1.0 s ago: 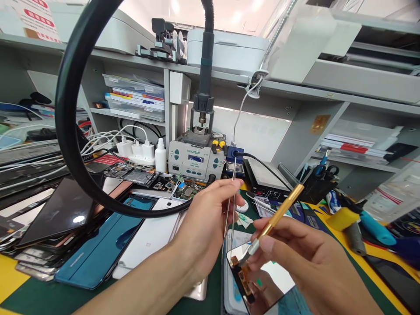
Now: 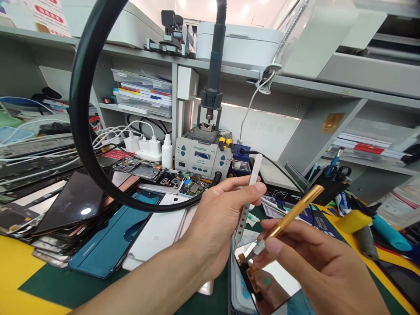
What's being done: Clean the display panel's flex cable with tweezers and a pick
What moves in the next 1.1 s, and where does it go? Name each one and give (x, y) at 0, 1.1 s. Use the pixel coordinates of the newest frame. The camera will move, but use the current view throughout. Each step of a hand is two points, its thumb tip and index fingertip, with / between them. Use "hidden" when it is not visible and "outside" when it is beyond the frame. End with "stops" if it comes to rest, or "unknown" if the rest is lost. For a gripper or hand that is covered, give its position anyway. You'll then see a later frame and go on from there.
left hand: (268, 182)/(263, 184) (255, 176)/(260, 186)

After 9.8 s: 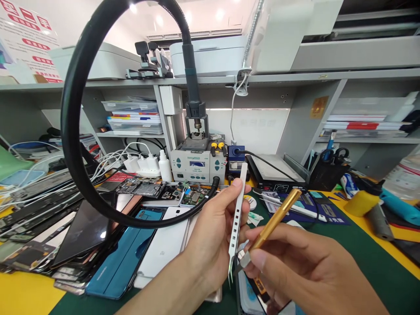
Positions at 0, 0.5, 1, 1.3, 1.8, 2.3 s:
silver metal tweezers: (237, 220) (232, 225) (222, 232) (220, 231) (208, 209) (209, 229)
gold-handled blade pick: hidden (274, 223) (270, 225) (274, 224) (295, 196) (327, 195)
left hand: (239, 178)/(248, 190) (237, 186)/(246, 191) (233, 189)/(244, 189) (220, 181)/(238, 188) (207, 170)/(210, 184) (208, 197)/(199, 221)

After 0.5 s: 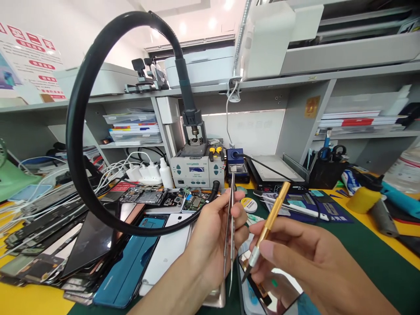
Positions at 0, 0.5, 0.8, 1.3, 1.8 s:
silver metal tweezers: (230, 229) (221, 236) (219, 235) (208, 214) (210, 234)
gold-handled blade pick: (268, 226) (266, 228) (270, 226) (290, 198) (318, 195)
left hand: (233, 190)/(242, 195) (230, 193)/(240, 193) (217, 186)/(234, 192) (204, 176)/(208, 190) (207, 202)/(200, 226)
right hand: (252, 237)/(244, 239) (250, 241)/(237, 238) (257, 238)/(247, 240) (279, 206)/(268, 207) (306, 198)/(293, 205)

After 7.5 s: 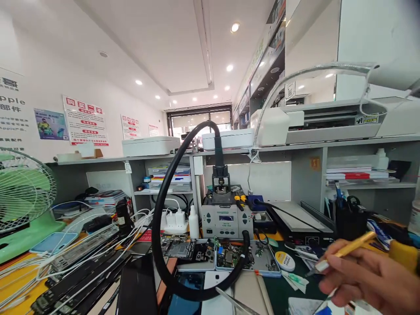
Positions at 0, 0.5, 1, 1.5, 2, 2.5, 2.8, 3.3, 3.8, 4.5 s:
silver metal tweezers: hidden hidden hidden outside (295, 301) (273, 287) (268, 290) outside outside hidden
gold-handled blade pick: hidden (375, 260) (390, 264) (366, 258) (359, 265) (359, 265) (360, 266) (371, 247) (384, 235) (385, 228)

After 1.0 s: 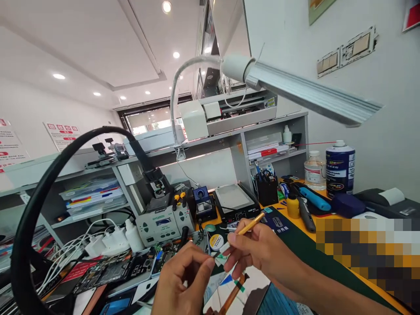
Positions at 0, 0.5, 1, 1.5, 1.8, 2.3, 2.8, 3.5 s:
silver metal tweezers: hidden (184, 301) (165, 298) (147, 294) (148, 296) outside (180, 314) hidden
gold-handled blade pick: (243, 232) (241, 228) (237, 235) (236, 236) (235, 237) (243, 219) (251, 205) (259, 197)
left hand: (214, 258)/(214, 277) (198, 246)/(200, 260) unknown
right hand: (226, 234)/(234, 245) (227, 227)/(232, 238) (223, 233)/(230, 245) (224, 237)/(228, 241) (224, 238)/(227, 241) (233, 219)/(234, 221) (240, 207)/(243, 211) (248, 196)/(246, 203)

